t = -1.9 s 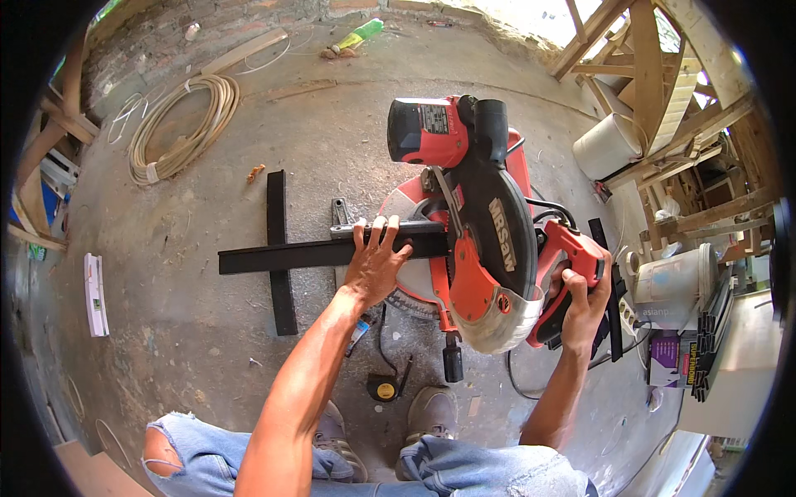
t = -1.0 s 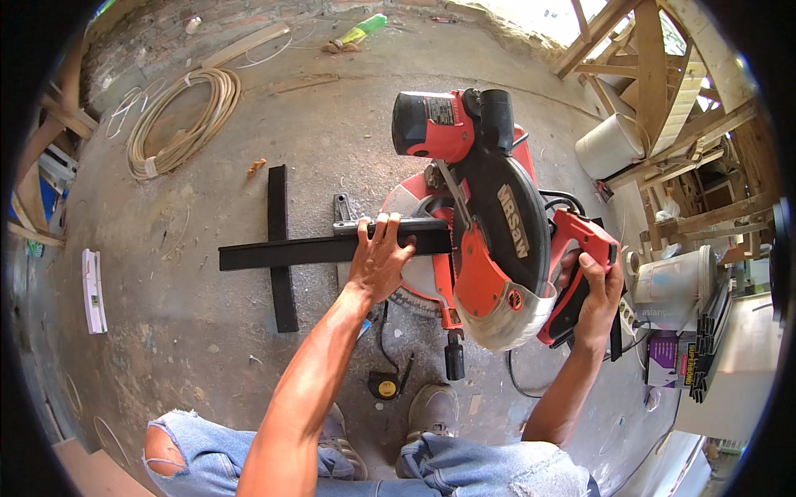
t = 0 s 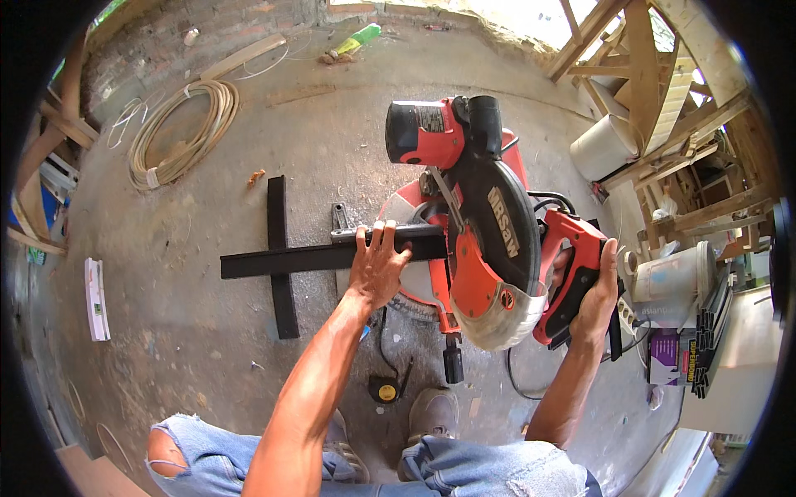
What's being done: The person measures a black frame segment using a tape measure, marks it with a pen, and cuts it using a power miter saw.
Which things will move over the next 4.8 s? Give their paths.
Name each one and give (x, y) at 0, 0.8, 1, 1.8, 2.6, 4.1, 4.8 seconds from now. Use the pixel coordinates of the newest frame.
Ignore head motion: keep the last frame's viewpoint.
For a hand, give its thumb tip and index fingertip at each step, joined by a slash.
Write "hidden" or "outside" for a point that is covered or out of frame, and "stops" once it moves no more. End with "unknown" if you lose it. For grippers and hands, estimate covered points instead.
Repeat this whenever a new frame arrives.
red and black miter saw head: (496, 221) (498, 204) (498, 204) (497, 208) (495, 211) stops
right hand: (617, 241)/(576, 231) (619, 187)/(588, 177) (619, 189)/(587, 178) (617, 203)/(586, 189) (617, 209)/(586, 194) (615, 221)/(585, 203) (616, 221)/(584, 203)

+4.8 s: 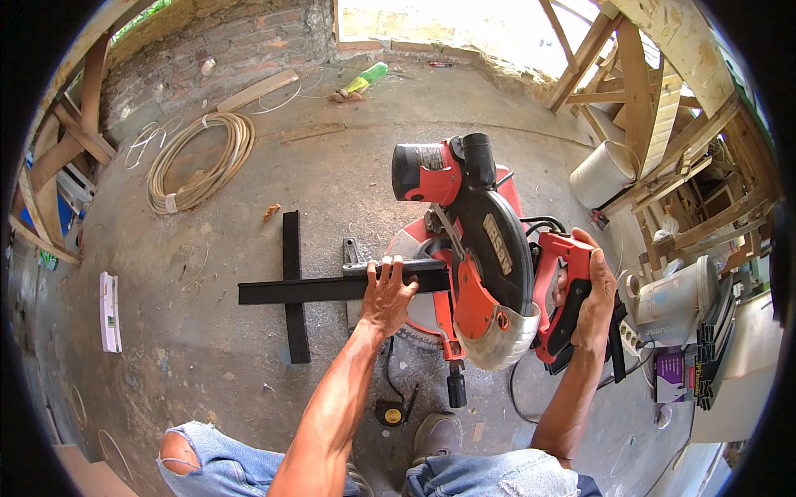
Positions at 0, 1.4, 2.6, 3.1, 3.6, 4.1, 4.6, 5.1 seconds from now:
red and black miter saw head: (489, 250) (488, 256) (486, 266) (493, 191) (495, 173) stops
short black frame segment: (342, 288) (343, 288) (347, 286) (345, 287) (348, 288) (353, 285) (231, 226) (156, 276)
black and yellow tape measure: (391, 414) (391, 414) (391, 414) (391, 414) (391, 414) (384, 410) (395, 400) (442, 342)
left hand: (409, 297)/(413, 279) (409, 298)/(413, 280) (411, 298)/(415, 280) (401, 300)/(407, 279) (390, 304)/(400, 284) (381, 294)/(395, 274) (222, 213)/(189, 155) (127, 204)/(167, 172)
right hand: (603, 247)/(575, 233) (599, 264)/(574, 246) (587, 304)/(566, 276) (594, 165)/(567, 165) (602, 220)/(589, 207) (381, 426)/(369, 403) (393, 418)/(389, 383) (427, 383)/(414, 315)

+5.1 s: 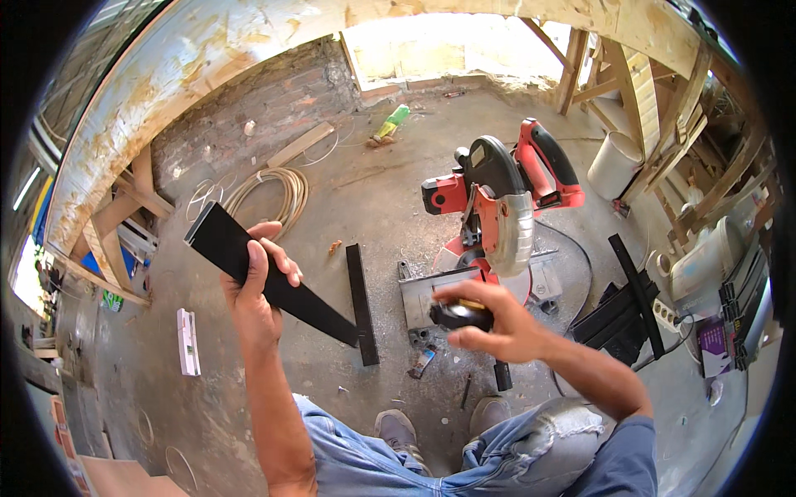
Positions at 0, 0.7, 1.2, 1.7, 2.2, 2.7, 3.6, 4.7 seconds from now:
short black frame segment: (274, 283) (278, 297) (277, 291) (287, 272) (287, 259) (293, 284) (291, 283) (265, 292)
black and yellow tape measure: (461, 314) (342, 269) (476, 291) (436, 311) (430, 303) (490, 257) (492, 257) (428, 357)
left hand: (255, 242)/(273, 224) (323, 259)/(315, 253) (245, 238)/(254, 239) (244, 243)/(295, 223) (238, 239)/(285, 225) (172, 278)/(193, 271) (166, 280)/(187, 269) (162, 260)/(197, 255)
right hand: (452, 342)/(441, 298) (335, 297)/(331, 235) (470, 312)/(460, 285) (434, 323)/(423, 298) (427, 315)/(416, 288) (484, 283)/(473, 243) (477, 288)/(474, 243) (409, 342)/(413, 325)

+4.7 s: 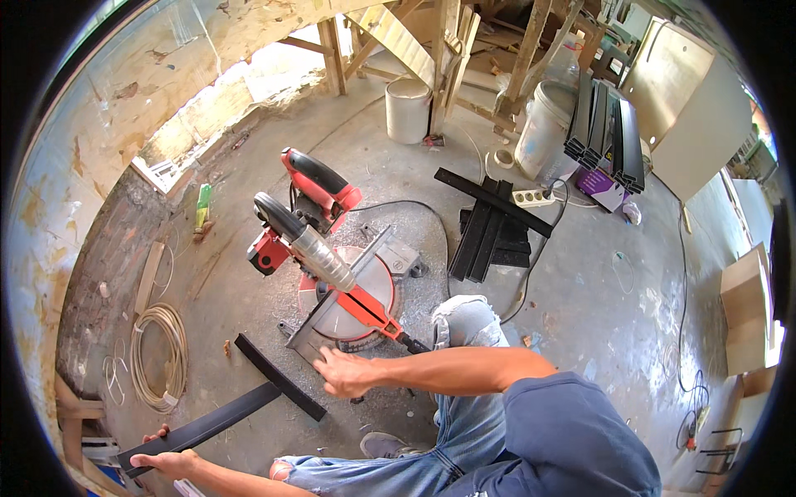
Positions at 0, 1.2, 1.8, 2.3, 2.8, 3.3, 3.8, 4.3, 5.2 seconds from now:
short black frame segment: (205, 427) (317, 322) (490, 224) (488, 215) (484, 208) stops
black and yellow tape measure: (348, 385) (379, 394) stops
left hand: (131, 460)/(145, 436) (166, 443)/(172, 363) (179, 400)/(189, 383) (182, 395)/(193, 380) (199, 398)/(206, 387) (255, 374)/(261, 379) unknown
right hand: (328, 384)/(321, 368) (408, 324)/(388, 285) (491, 236)/(489, 224) (486, 220)/(487, 214) (461, 274)/(462, 264) (438, 350)/(432, 345) (193, 5)/outside unknown

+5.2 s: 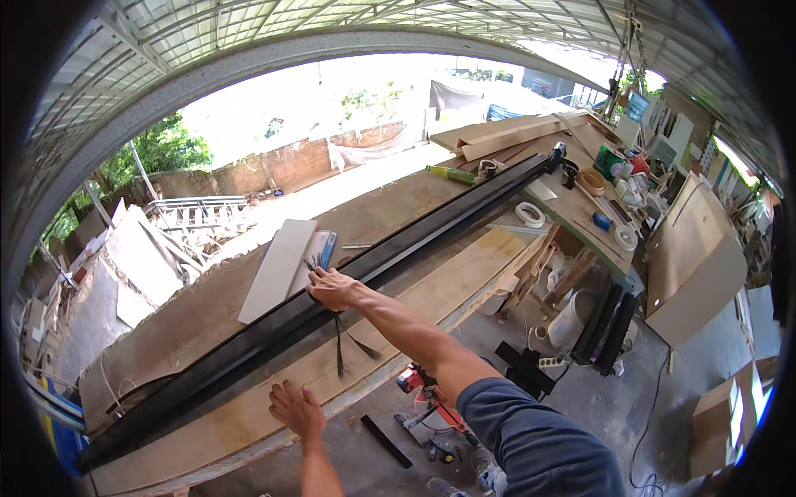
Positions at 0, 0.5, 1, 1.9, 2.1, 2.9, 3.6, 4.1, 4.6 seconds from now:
long black frame profile: (311, 302) (318, 300) (290, 314) (269, 326) (265, 328) (336, 366) (443, 453) (459, 476) (459, 483)
left hand: (303, 388)/(288, 384) (311, 387)/(292, 382) (317, 383)/(295, 378) (317, 379)/(297, 376) (319, 380)/(297, 375) (251, 407)/(251, 391) unknown
right hand: (328, 298)/(316, 290) (338, 306)/(325, 290) (342, 301)/(332, 294) (310, 313)/(329, 294) (308, 318)/(325, 299) (307, 402)/(329, 371) outside/(400, 494) (472, 471)/(475, 460) (516, 413)/(518, 394)

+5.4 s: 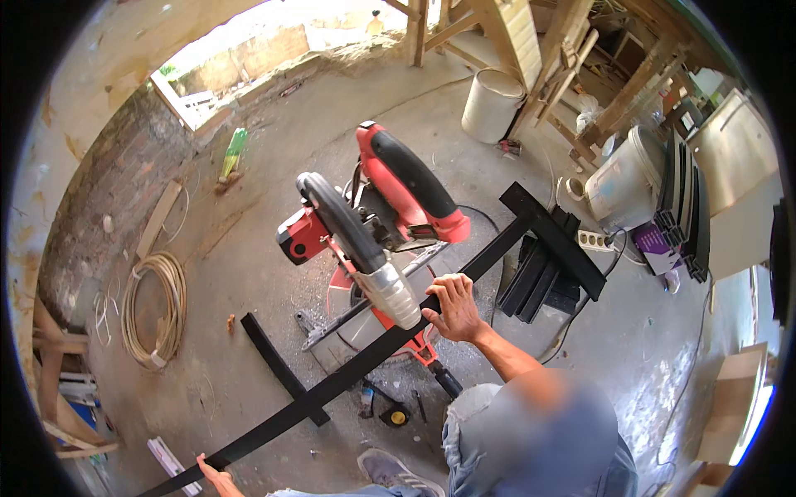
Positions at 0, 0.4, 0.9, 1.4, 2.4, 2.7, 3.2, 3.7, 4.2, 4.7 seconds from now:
short black frame segment: (552, 244) (552, 244) (552, 244) (545, 241) (554, 252) (559, 258) stops
long black frame profile: (342, 376) (333, 352) (342, 338) hidden hidden hidden (323, 344) (319, 343) (324, 351) (315, 354)
stack of black frame segments: (541, 267) (541, 267) (541, 267) (532, 267) (541, 272) (549, 275) (562, 272) stops
left hand: (197, 452)/(202, 456) (195, 432)/(196, 435) (209, 432)/(199, 433) unknown
right hand: (423, 312)/(432, 291) (401, 307)/(409, 288) (399, 306)/(407, 286) (542, 253)/(559, 224) (530, 251)/(557, 226) (536, 249)/(564, 231) (542, 242)/(570, 230) (524, 229)/(536, 215) (474, 227)/(496, 209) (479, 222)/(501, 206)

